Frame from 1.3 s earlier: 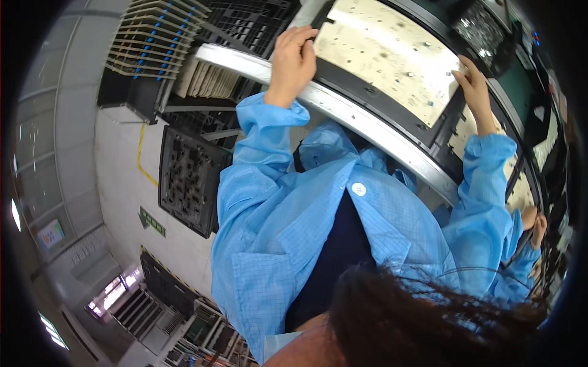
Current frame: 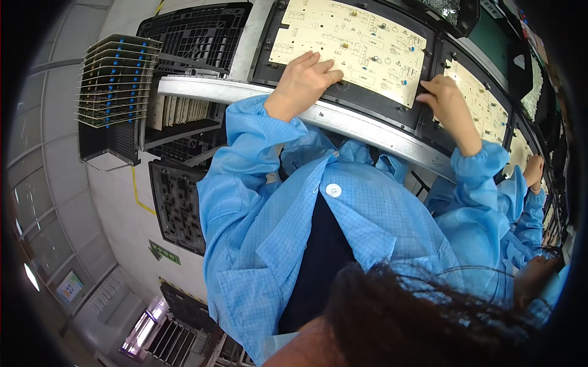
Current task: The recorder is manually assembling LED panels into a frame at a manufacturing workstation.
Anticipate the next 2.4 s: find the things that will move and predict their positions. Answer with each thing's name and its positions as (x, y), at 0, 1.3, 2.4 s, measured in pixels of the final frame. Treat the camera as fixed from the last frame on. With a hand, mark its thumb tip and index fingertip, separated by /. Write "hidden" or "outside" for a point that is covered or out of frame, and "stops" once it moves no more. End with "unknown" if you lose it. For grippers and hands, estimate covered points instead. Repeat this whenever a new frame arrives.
left hand: (332, 79)/(337, 75) (276, 54)/(281, 50) (304, 0)/outside
right hand: (426, 91)/(428, 80) (379, 85)/(381, 72) (376, 87)/(379, 73)

